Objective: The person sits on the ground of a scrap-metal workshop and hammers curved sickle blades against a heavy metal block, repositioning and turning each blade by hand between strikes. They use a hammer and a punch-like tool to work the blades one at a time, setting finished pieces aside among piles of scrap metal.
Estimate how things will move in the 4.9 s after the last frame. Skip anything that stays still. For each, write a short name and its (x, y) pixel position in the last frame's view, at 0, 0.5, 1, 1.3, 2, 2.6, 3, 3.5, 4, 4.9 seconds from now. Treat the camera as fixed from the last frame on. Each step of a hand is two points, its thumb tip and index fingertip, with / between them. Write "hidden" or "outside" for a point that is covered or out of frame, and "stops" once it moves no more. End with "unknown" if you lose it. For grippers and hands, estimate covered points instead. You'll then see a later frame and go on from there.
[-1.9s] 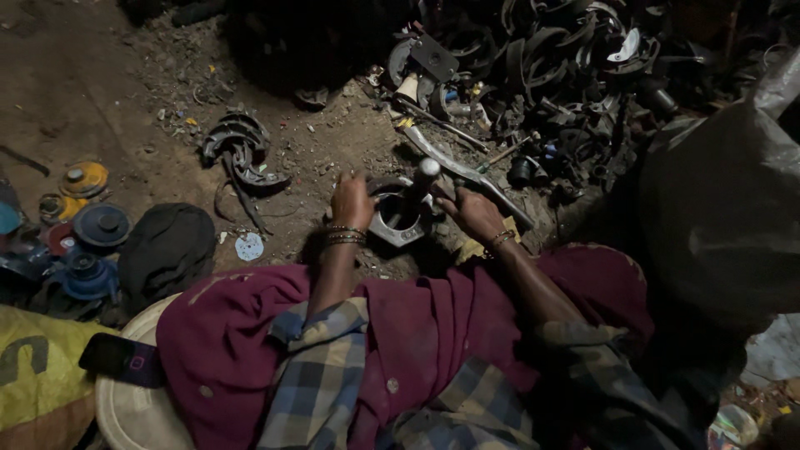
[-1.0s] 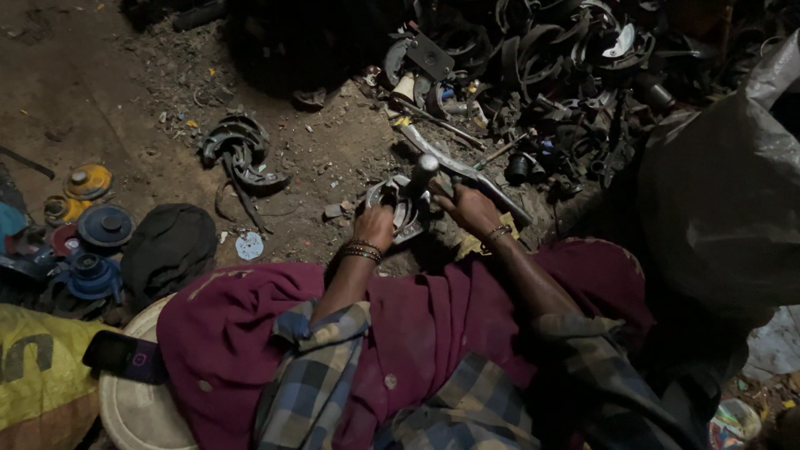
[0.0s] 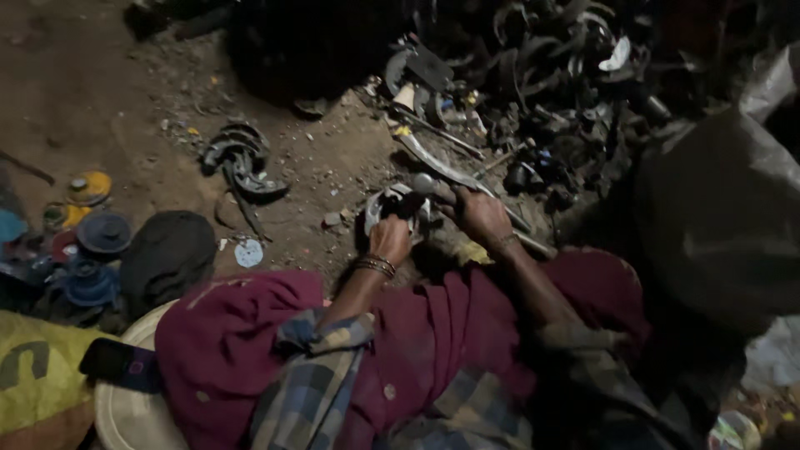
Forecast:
ball-peen hammer with wooden handle: (448, 194) (447, 197) (449, 195) (466, 182) (448, 196) (449, 199) (454, 195) (465, 187) (469, 179) (458, 193)
left hand: (409, 232)/(403, 232) (409, 228)/(406, 229) (412, 228)/(411, 229) (422, 226)/(417, 220) (414, 226)/(410, 226) (403, 227)/(396, 229) (421, 226)/(410, 222) (418, 232)/(414, 231) (419, 222)/(417, 222) (419, 220)/(407, 201)
right hand: (440, 206)/(455, 186) (441, 208)/(457, 194) (446, 207)/(462, 195) (461, 199)/(477, 187) (444, 208)/(455, 192) (445, 212)/(462, 205) (446, 207)/(457, 195) (453, 201)/(466, 192) (462, 195)/(472, 190) (455, 209)/(474, 197)

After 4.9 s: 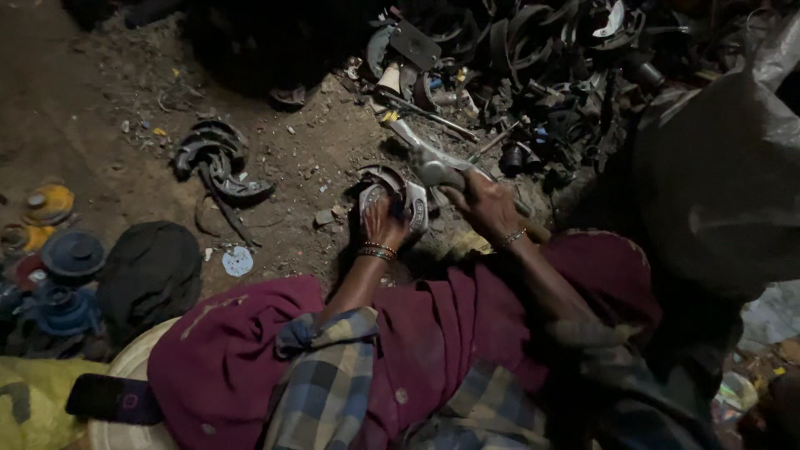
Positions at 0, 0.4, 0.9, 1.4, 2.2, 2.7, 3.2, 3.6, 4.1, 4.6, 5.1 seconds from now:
ball-peen hammer with wooden handle: (450, 176) (440, 191) (442, 187) (438, 189) (474, 171) (517, 164) (541, 180) stops
long curved sickle blade: (422, 146) (422, 146) (422, 146) (422, 146) (422, 146) (422, 146) (422, 146) (422, 146) (454, 162) (440, 163) (415, 181)
curved metal brake shoe: (381, 179) (376, 176) (375, 175) (374, 178) (374, 175) (377, 172) (428, 167) (403, 203) (384, 187) stops
left hand: (410, 205)/(396, 187) (399, 210)/(392, 201) (404, 207)/(390, 199) (402, 208)/(394, 206) (395, 208)/(388, 203) (403, 196)/(387, 190) (426, 205)/(422, 188) (390, 211)/(388, 170) (378, 207)/(367, 195) (386, 200)/(375, 185) (387, 197)/(374, 193)
right hand: (447, 191)/(466, 178) (434, 201)/(458, 197) (433, 196)/(459, 194) (434, 203)/(452, 191) (461, 179)/(487, 177) (522, 160)/(528, 156) (428, 179)/(430, 167) (419, 219)/(417, 189) (477, 168)/(482, 161) (452, 175)/(462, 163) (430, 199)/(437, 195)

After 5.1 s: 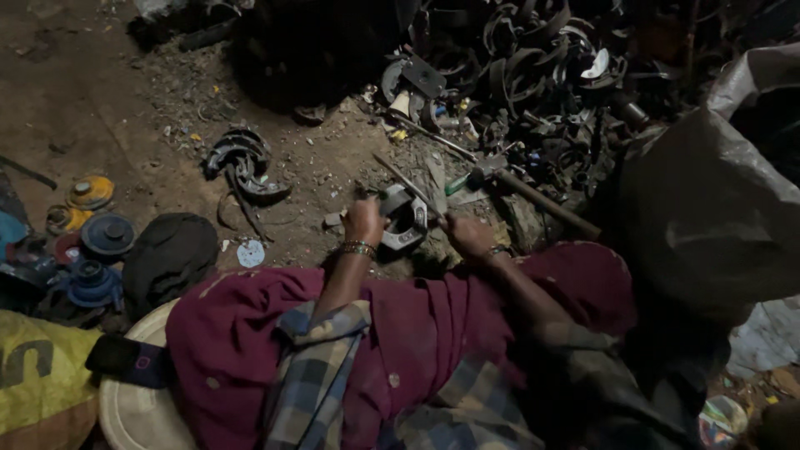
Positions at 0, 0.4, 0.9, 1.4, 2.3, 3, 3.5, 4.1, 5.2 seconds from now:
long curved sickle blade: (419, 195) (488, 131) (516, 136) (574, 125) (442, 116) (584, 120) (542, 128) (575, 144) (610, 161)
left hand: (393, 215)/(382, 210) (393, 218)/(383, 216) (391, 225)/(380, 220) (387, 216)/(385, 219) (380, 207)/(382, 211) (381, 216)/(383, 220) (378, 210)/(379, 217) (382, 216)/(377, 216) (368, 208)/(369, 212)
right hand: (434, 218)/(440, 216) (457, 196)/(452, 199) (460, 192)/(457, 199) (485, 181)/(477, 187) (450, 195)/(449, 186) (484, 179)/(476, 178) (477, 179)/(473, 171) (456, 192)/(458, 180) (470, 193)/(469, 192)

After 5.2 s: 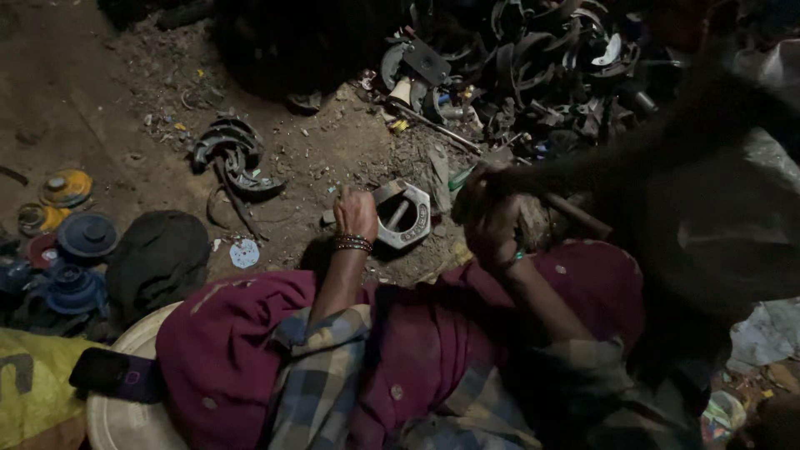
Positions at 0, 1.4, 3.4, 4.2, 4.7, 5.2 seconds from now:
long curved sickle blade: (625, 156) (433, 132) (470, 153) (426, 160) (410, 188) (434, 140)
left hand: (365, 200)/(366, 203) (371, 203)/(373, 208) (378, 207)/(379, 207) (366, 206)/(369, 206) (361, 199)/(362, 203) (383, 209)/(384, 209)
right hand: (476, 187)/(474, 186) (442, 208)/(449, 208) (460, 199)/(455, 198) (436, 214)/(443, 210) (418, 223)/(431, 216) (440, 212)/(443, 200)

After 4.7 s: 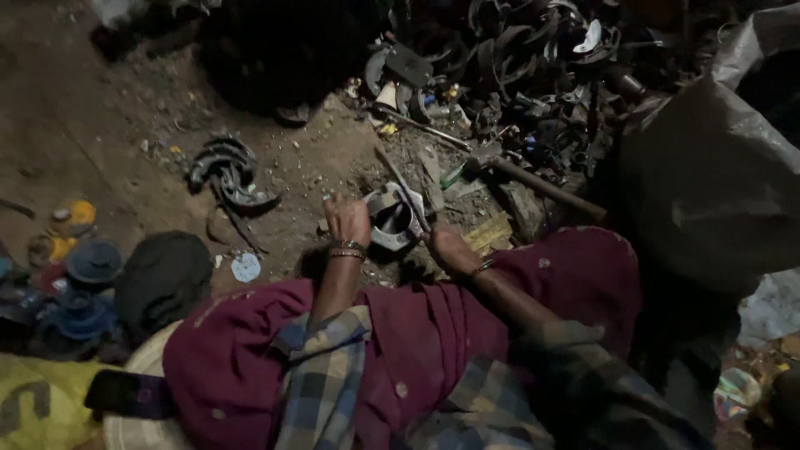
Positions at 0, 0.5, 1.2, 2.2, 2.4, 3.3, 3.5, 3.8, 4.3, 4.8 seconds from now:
long curved sickle blade: (405, 190) (423, 141) (539, 129) (480, 114) (527, 149) (459, 111) (446, 151) (438, 126) (434, 134) (418, 145)
curved metal brake shoe: (379, 206) (394, 203) stops
left hand: (359, 205)/(360, 209) (381, 213)/(381, 213) (390, 220)/(382, 221) (387, 224)/(377, 221) (387, 223)/(379, 221) (381, 215)/(379, 217) stops
right hand: (416, 224)/(428, 216) (436, 211)/(437, 199) (483, 183)/(470, 187) (463, 203)/(465, 196) (448, 219)/(448, 208) (460, 211)/(464, 200) (439, 229)/(441, 220) (448, 217)/(456, 203) stops

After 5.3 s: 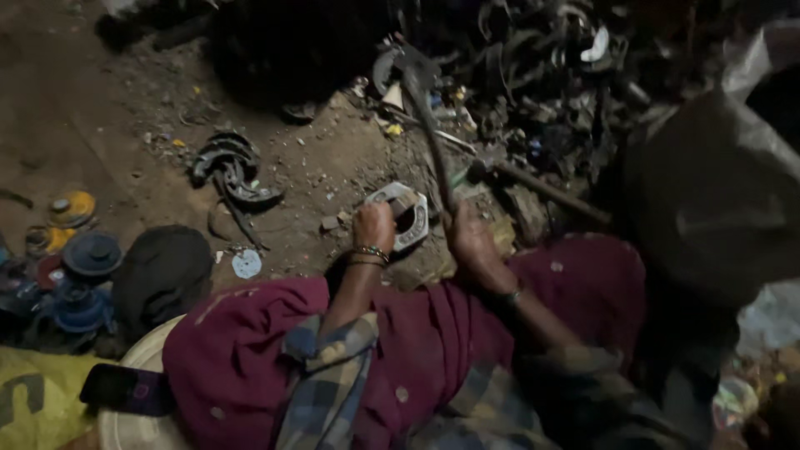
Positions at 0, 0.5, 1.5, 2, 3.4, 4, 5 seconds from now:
long curved sickle blade: (431, 140) (424, 168) (433, 153) (425, 151) (456, 123) (495, 126) (485, 123)
left hand: (391, 218)/(384, 218) (386, 220)/(380, 220) (386, 219)/(381, 217) (381, 215)/(379, 216) stops
right hand: (448, 220)/(455, 212) (446, 226)/(455, 218) (450, 227)/(460, 212) (446, 227)/(454, 212) (453, 204)/(458, 194) (454, 204)/(459, 192) (455, 196)/(462, 180)

